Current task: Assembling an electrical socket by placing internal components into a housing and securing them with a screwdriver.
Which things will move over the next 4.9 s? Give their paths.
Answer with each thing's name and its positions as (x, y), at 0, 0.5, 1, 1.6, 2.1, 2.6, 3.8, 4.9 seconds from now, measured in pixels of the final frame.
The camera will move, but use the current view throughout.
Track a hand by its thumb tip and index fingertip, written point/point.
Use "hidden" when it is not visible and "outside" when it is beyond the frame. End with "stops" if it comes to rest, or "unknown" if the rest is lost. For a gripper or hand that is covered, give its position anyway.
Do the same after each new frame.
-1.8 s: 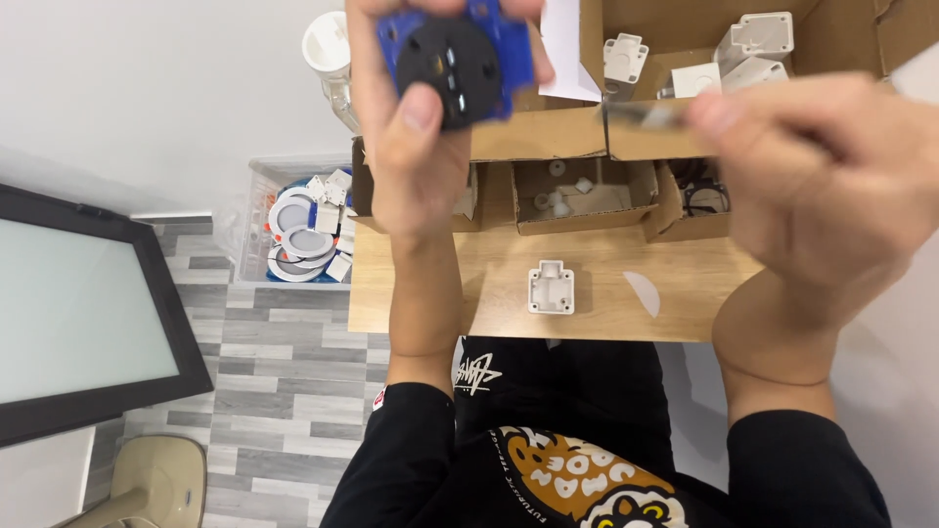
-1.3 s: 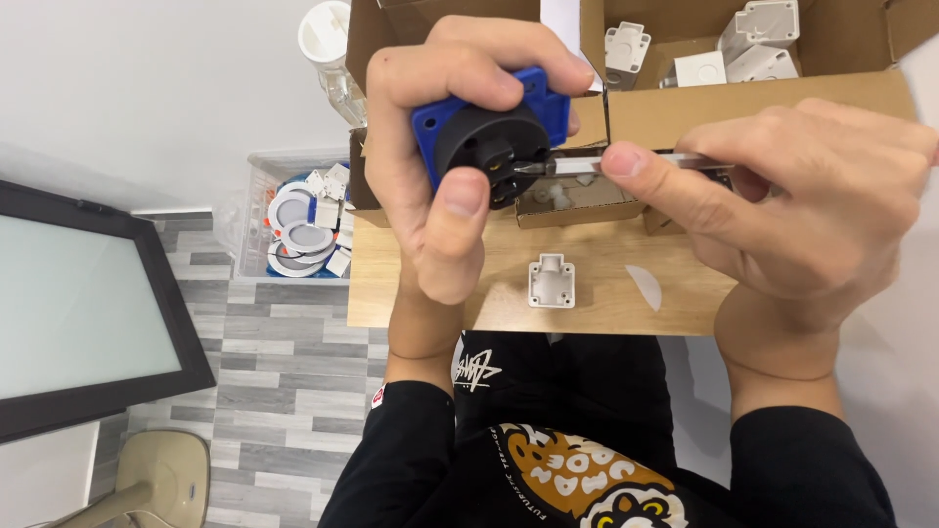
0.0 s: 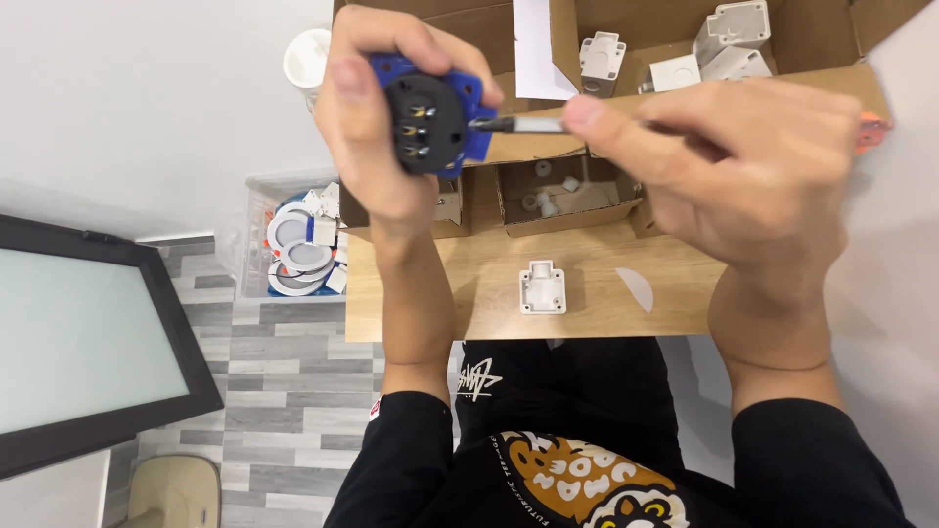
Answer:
blue socket with flip lid and black back: (431, 117) (452, 123) (455, 97) (447, 23) (528, 48) (582, 34) (571, 111) (586, 89)
orange-handled screwdriver: (668, 129) (662, 119) (608, 113) (698, 55) (694, 87) (658, 90) (717, 87) (683, 156)
left hand: (351, 74)/(433, 65) (382, 89)/(440, 66) (406, 71)/(462, 52) (490, 40)/outside (485, 14)/outside (576, 39)/outside (525, 28)/(615, 52) (605, 135)/outside
right hand: (627, 95)/(581, 109) (621, 101)/(563, 109) (613, 119)/(553, 84) (648, 35)/outside (567, 91)/outside (589, 91)/outside (741, 39)/(663, 57) (556, 148)/(635, 43)

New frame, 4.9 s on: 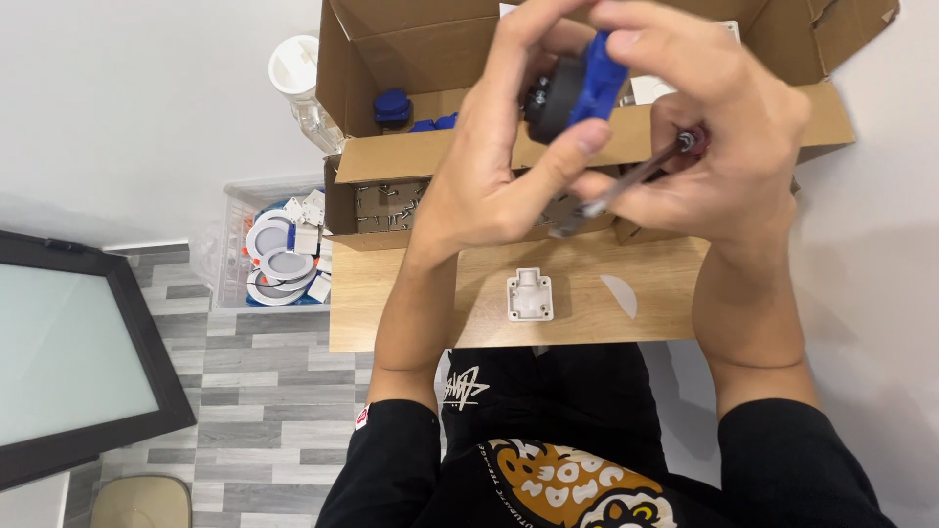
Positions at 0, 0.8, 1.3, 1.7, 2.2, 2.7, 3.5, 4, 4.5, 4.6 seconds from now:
blue socket with flip lid and black back: (577, 91) (586, 91) (582, 79) (590, 83) (548, 93) (573, 81) (577, 63) (553, 83) (538, 77) (534, 76)
orange-handled screwdriver: (668, 154) (707, 142) (709, 140) (662, 144) (684, 153) (677, 153) (668, 122) (725, 62) (715, 78) (702, 96)
left hand: (595, 135)/outside (626, 181)/(571, 7) (596, 134)/(564, 26) (636, 124)/(577, 25) (632, 142)/(500, 34) (620, 129)/(561, 21) (570, 114)/outside (499, 31)/outside (478, 30)/outside (466, 32)/outside
right hand: (548, 148)/(622, 48) (613, 95)/(646, 39) (629, 107)/(667, 5) (535, 150)/outside (573, 168)/(643, 22) (564, 149)/(637, 30) (552, 110)/(622, 14) (711, 40)/(648, 32) (684, 72)/(638, 38) (640, 123)/(627, 25)

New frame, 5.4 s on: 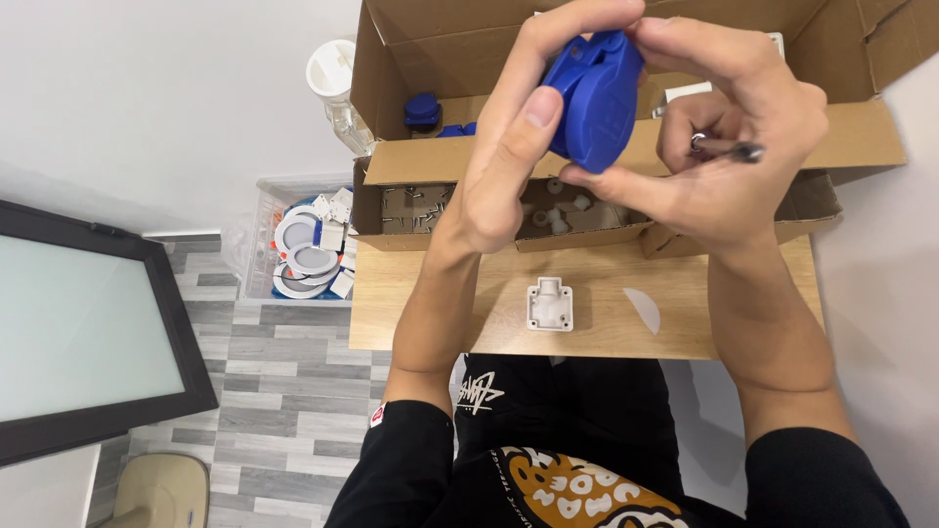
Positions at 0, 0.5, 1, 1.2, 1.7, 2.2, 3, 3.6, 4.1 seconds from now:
blue socket with flip lid and black back: (596, 98) (596, 84) (609, 84) (610, 83) (611, 61) (591, 90) (442, 59) (438, 58) (482, 108)
orange-handled screwdriver: (712, 145) (692, 145) (757, 110) (737, 120) (734, 137) (699, 135) (594, 232) (569, 283) (617, 263)
white square socket housing: (549, 305) (549, 305) (549, 305) (549, 305) (549, 305) (549, 305) (549, 305) (543, 315) (546, 259)
left hand: (551, 106)/(617, 14) (578, 115)/(614, 8) (624, 154)/(605, 3) (606, 143)/(611, 22) (602, 117)/(599, 19) (598, 140)/(621, 30) (462, 29)/(461, 54) (468, 47)/(438, 66) (488, 52)/(442, 31)
right hand: (575, 161)/(657, 36) (580, 142)/(661, 24) (693, 80)/outside (656, 81)/(672, 18) (659, 97)/(687, 15) (610, 99)/(635, 46) (550, 252)/(526, 201) (562, 329)/(545, 297) (581, 305)/(539, 237)

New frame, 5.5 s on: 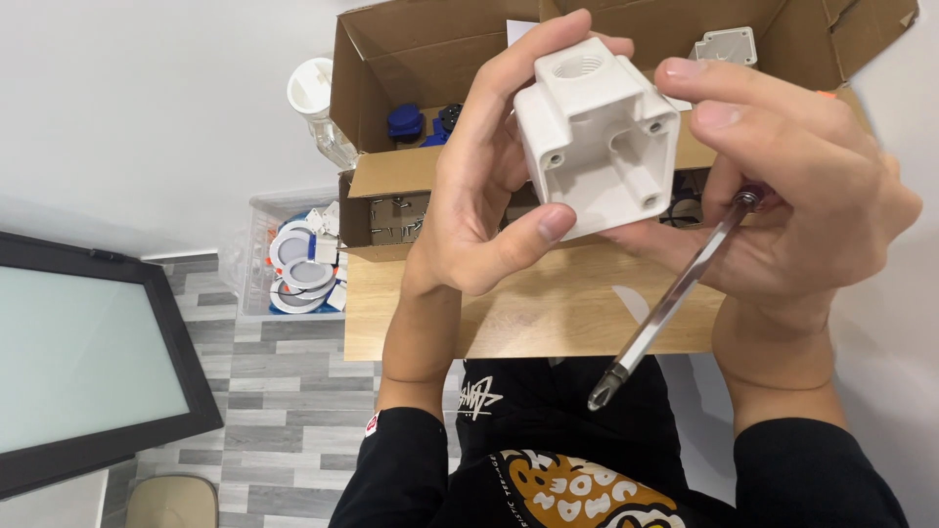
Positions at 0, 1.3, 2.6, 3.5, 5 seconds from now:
orange-handled screwdriver: (726, 227) (714, 242) (715, 242) (721, 264) (716, 253)
white square socket housing: (599, 142) (584, 151) (587, 155) (578, 184) (562, 183)
left hand: (569, 225)/(572, 31) (528, 240)/(568, 26) (534, 243)/(571, 30) (530, 281)/(561, 55) (547, 277)/(516, 55)
right hand: (588, 199)/(707, 128) (585, 211)/(677, 160) (587, 216)/(684, 161) (588, 248)/(682, 212) (588, 222)/(677, 184)

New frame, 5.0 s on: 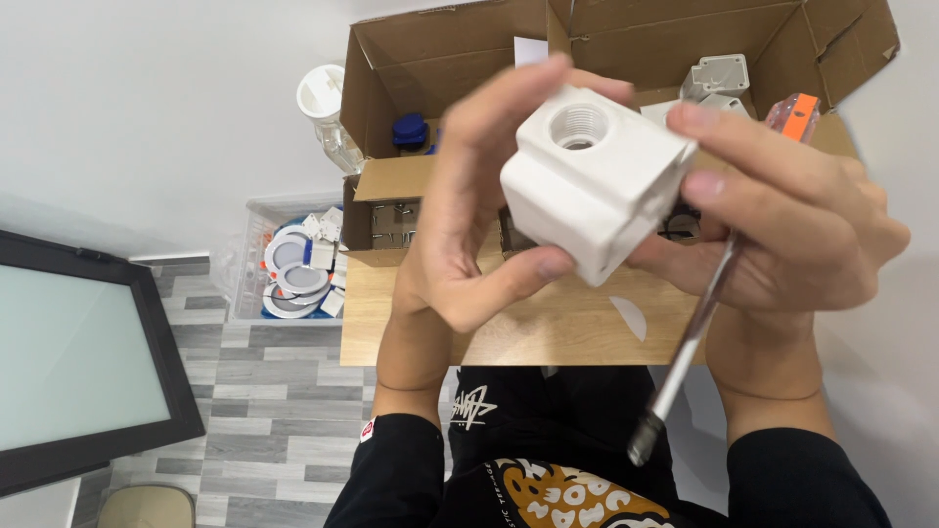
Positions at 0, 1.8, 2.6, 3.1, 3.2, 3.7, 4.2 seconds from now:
orange-handled screwdriver: (729, 252) (738, 238) (618, 224) (613, 254) stops
white square socket housing: (596, 182) (392, 96) (542, 273) (558, 298) (558, 301) (563, 312) (562, 318)
translucent white half-round sheet: (629, 317) (629, 317) (629, 317) (586, 282) (586, 296) (577, 280) (568, 264)
left hand: (570, 273)/(560, 67) (441, 95)/(376, 93) (549, 301)/(526, 246) (561, 323)/(539, 267) (559, 326)/(537, 270) (562, 336)/(545, 279) (563, 346)/(545, 278)
right hand: (604, 228)/(689, 194) (706, 224)/(734, 208) (616, 234)/(604, 229) (608, 324)/(615, 309) (621, 325)/(621, 323) (577, 291)/(573, 281) (573, 301)/(568, 291)

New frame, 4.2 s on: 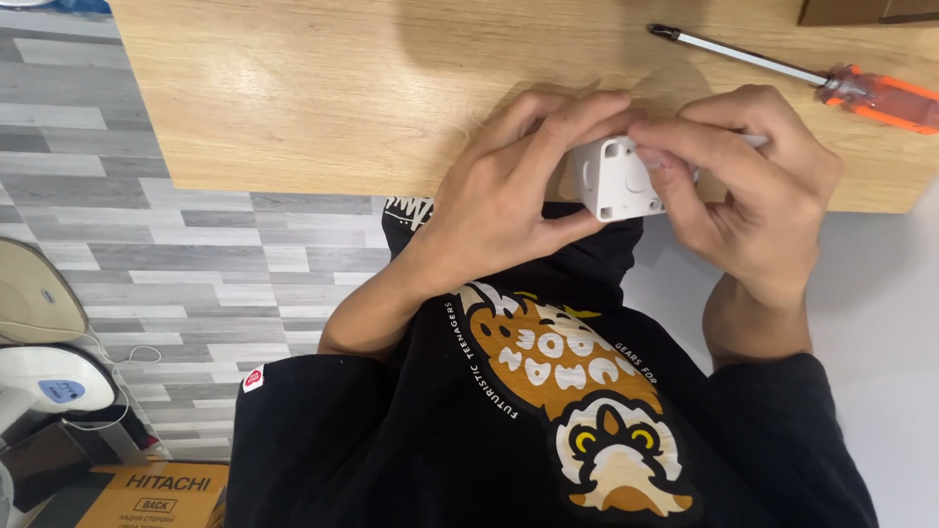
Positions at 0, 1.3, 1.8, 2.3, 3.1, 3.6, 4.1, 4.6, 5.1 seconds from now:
white square socket housing: (619, 177) (611, 182) (611, 183) (611, 182) (620, 178) (619, 180) (619, 178) (641, 178) (638, 176)
translucent white half-round sheet: (741, 142) (737, 152) (735, 147) (725, 148) (724, 137) (720, 144) (720, 151) (777, 207) (757, 214)
right hand: (646, 139)/(649, 124) (635, 160)/(640, 145) (635, 157)/(640, 141) (638, 159)/(637, 145) (645, 160)/(648, 140) (645, 162)/(647, 141) (645, 168)/(647, 148) (676, 209)/(688, 194) (662, 211)/(672, 200)

